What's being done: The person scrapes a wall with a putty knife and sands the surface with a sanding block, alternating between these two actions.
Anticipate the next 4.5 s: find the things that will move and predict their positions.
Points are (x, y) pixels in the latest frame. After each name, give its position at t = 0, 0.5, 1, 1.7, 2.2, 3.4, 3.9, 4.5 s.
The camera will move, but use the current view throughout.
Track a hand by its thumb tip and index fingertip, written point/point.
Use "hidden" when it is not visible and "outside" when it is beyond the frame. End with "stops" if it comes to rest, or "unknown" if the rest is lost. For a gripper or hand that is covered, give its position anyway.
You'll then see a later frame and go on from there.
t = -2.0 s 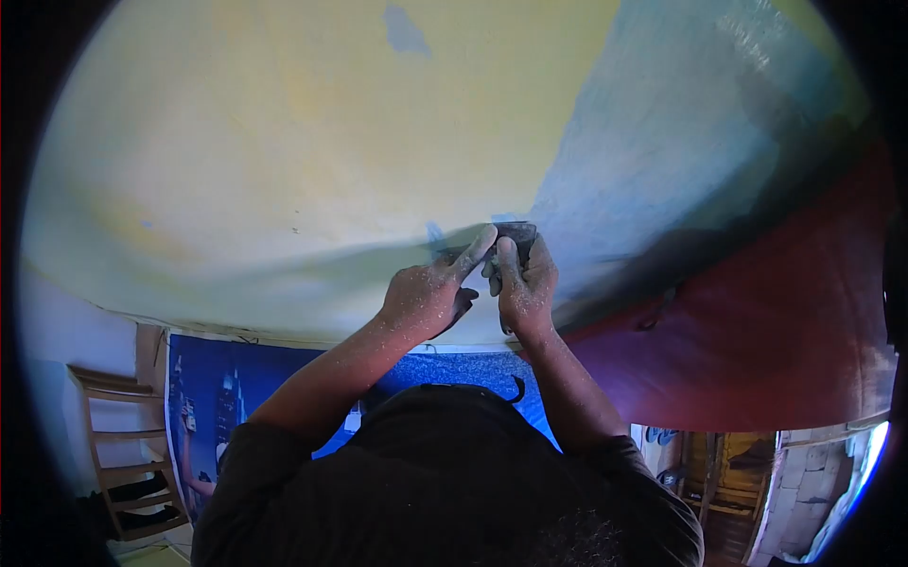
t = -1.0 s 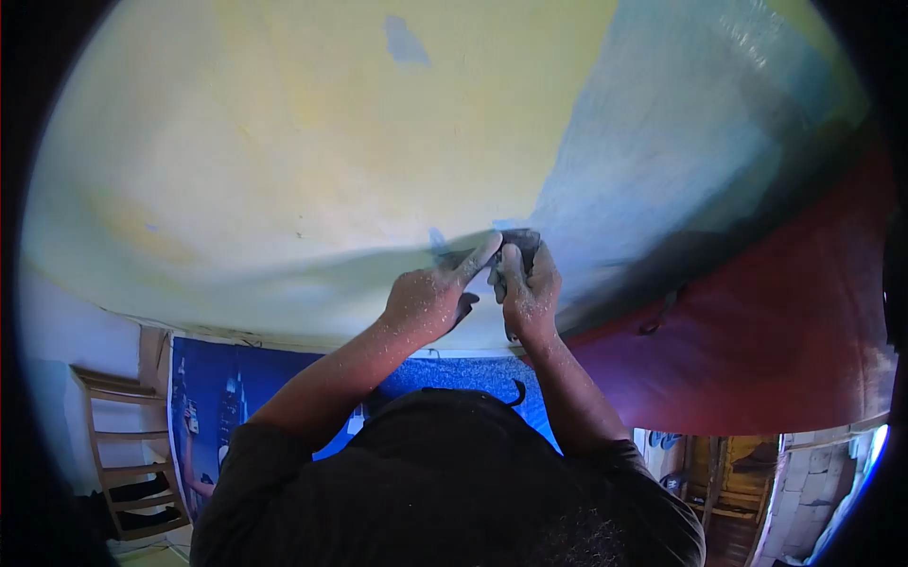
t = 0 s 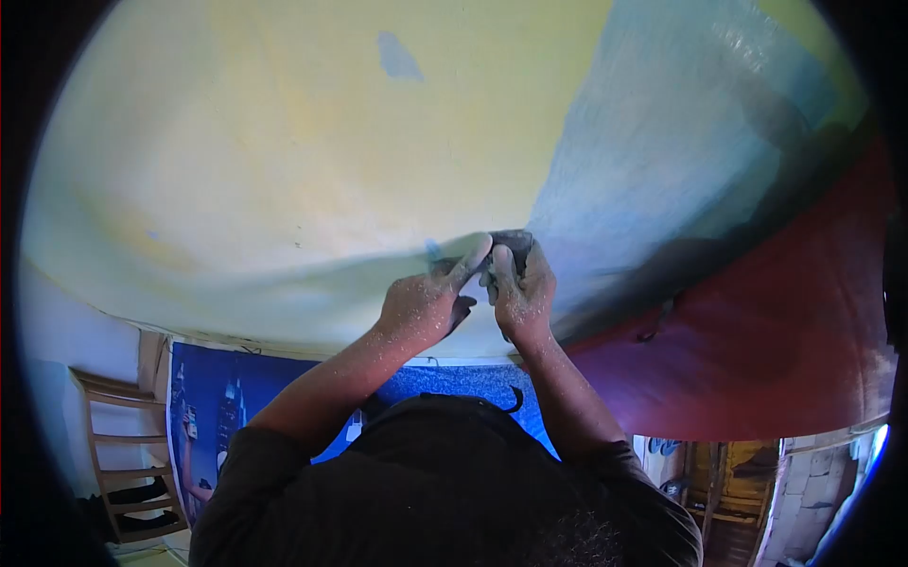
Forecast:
narrow metal putty knife: (512, 249) (513, 254) (524, 309) (486, 320) (458, 340) (503, 294) (506, 284) (505, 283)
wide flat scraper blade: (458, 312) (457, 312) (447, 338) (446, 369) (424, 381) (448, 315) (447, 331) hidden
left hand: (464, 306)/(482, 241) (466, 306)/(482, 239) (455, 326)/(458, 266) (463, 338)/(455, 322) (438, 332)/(438, 331) (438, 320)/(437, 304) (456, 317)/(481, 273) (450, 309)/(477, 269)
right hand: (503, 245)/(494, 243) (503, 247)/(494, 247) (503, 301)/(507, 305) (468, 312)/(474, 324) (460, 338)/(449, 347) (493, 297)/(490, 290) (494, 286)/(493, 288) (494, 282)/(490, 284)

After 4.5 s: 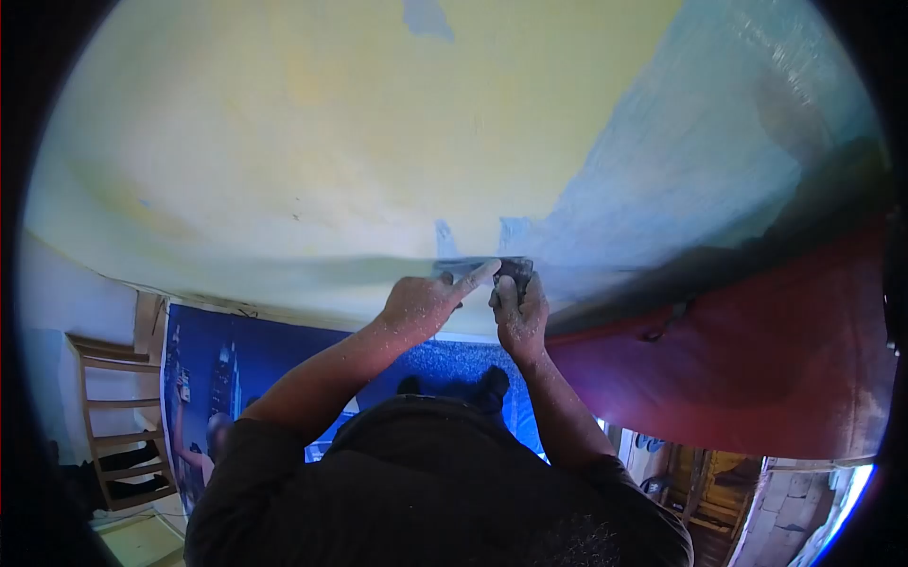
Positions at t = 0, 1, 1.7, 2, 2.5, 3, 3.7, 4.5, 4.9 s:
narrow metal putty knife: (516, 275) (520, 265) (518, 268) (519, 267) (521, 262) (520, 261) (522, 257) stops
left hand: (456, 296)/(488, 258) (461, 298)/(492, 256) (459, 295)/(492, 254) (459, 294)/(492, 254) (461, 294)/(490, 249) (463, 294)/(492, 250) (464, 290)/(490, 242) stops
right hand: (505, 273)/(500, 274) (507, 268)/(501, 269) (507, 268)/(501, 265) (507, 268)/(503, 268) (508, 266)/(503, 265) (508, 263)/(504, 260) (510, 260)/(504, 260) stops

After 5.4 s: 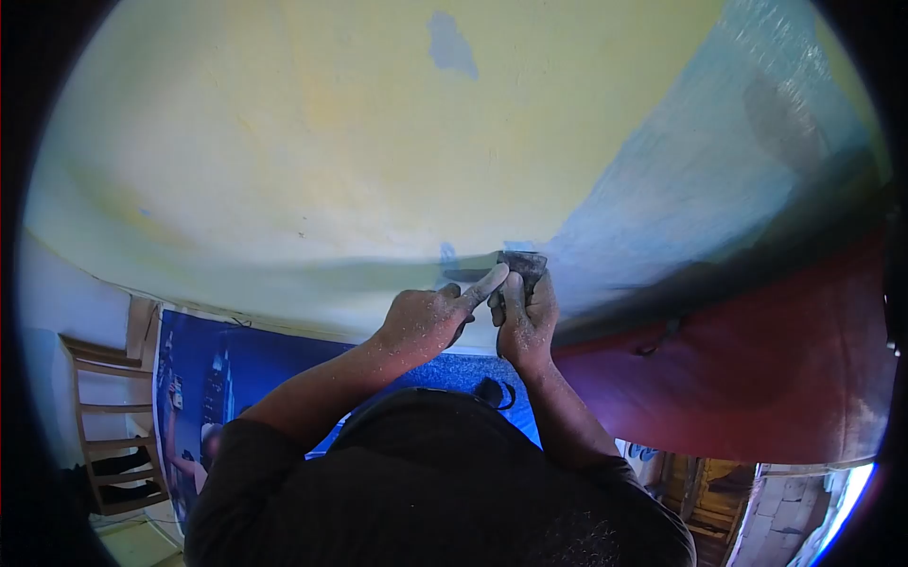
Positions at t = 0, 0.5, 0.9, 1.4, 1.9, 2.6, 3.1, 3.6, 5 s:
narrow metal putty knife: (524, 271) (523, 271) (524, 267) (525, 267) (527, 266) (525, 261) (507, 287) stops
wide flat scraper blade: (458, 330) (461, 335) (458, 331) (455, 322) (453, 325) (456, 325) (445, 336) stops
left hand: (463, 319)/(492, 267) (468, 317)/(495, 267) (465, 314)/(493, 266) (460, 304)/(494, 262) (460, 310)/(493, 264) (463, 307)/(494, 259) (453, 327)/(476, 281) (450, 322)/(475, 276) (449, 322)/(479, 285)
right hand: (514, 274)/(508, 271) (517, 271)/(507, 263) (519, 274)/(509, 267) (518, 270)/(507, 269) (519, 270)/(508, 266) (519, 262)/(507, 258) (497, 288)/(492, 283) stops

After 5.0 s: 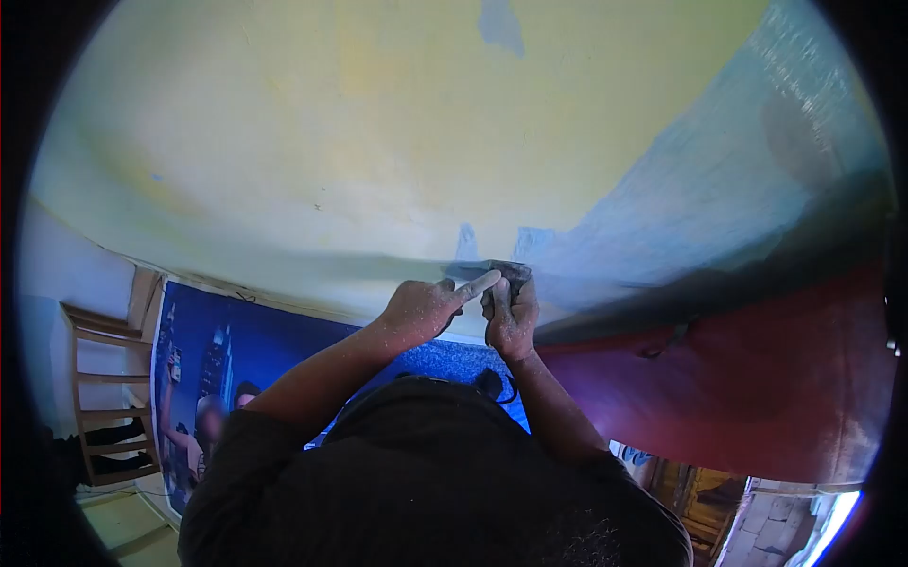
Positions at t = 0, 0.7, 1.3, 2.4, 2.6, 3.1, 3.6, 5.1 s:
left hand: (456, 308)/(489, 273) (459, 310)/(490, 272) (469, 314)/(492, 270) (487, 320)/(497, 270) stops
right hand: (501, 277)/(495, 272) (504, 278)/(498, 272) (515, 281)/(517, 279) (516, 283)/(518, 276) (513, 284)/(523, 278) (515, 284)/(518, 273) stops

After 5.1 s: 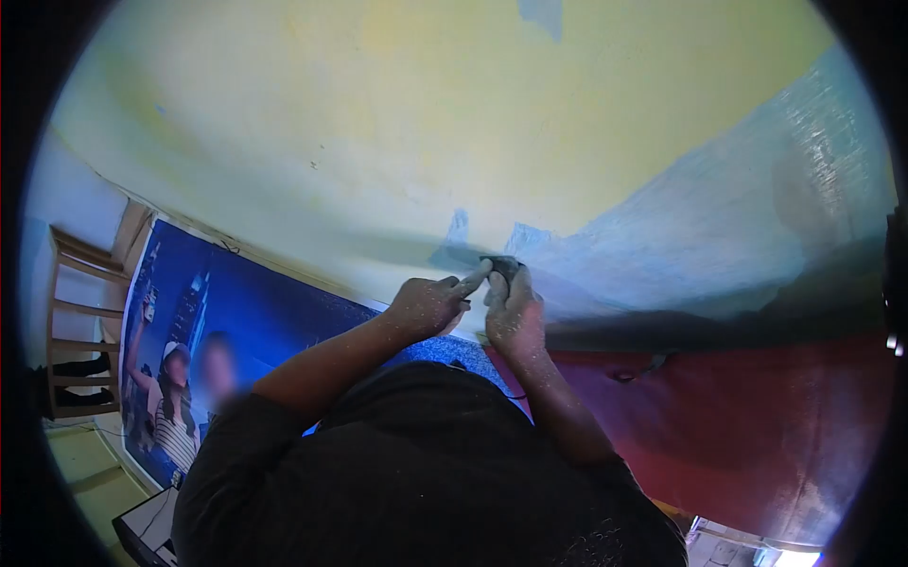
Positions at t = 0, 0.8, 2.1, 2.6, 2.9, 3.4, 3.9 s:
narrow metal putty knife: (504, 271) (485, 265) (475, 282) (477, 271) stops
left hand: (464, 311)/(481, 262) (438, 305)/(461, 256) (426, 290)/(413, 292) (460, 273)/(409, 288) (461, 272)/(409, 294) (463, 271)/(412, 308) (463, 271)/(414, 303)
right hand: (496, 276)/(500, 271) (480, 266)/(473, 261) (468, 294)/(459, 307) (469, 280)/(458, 283) stops

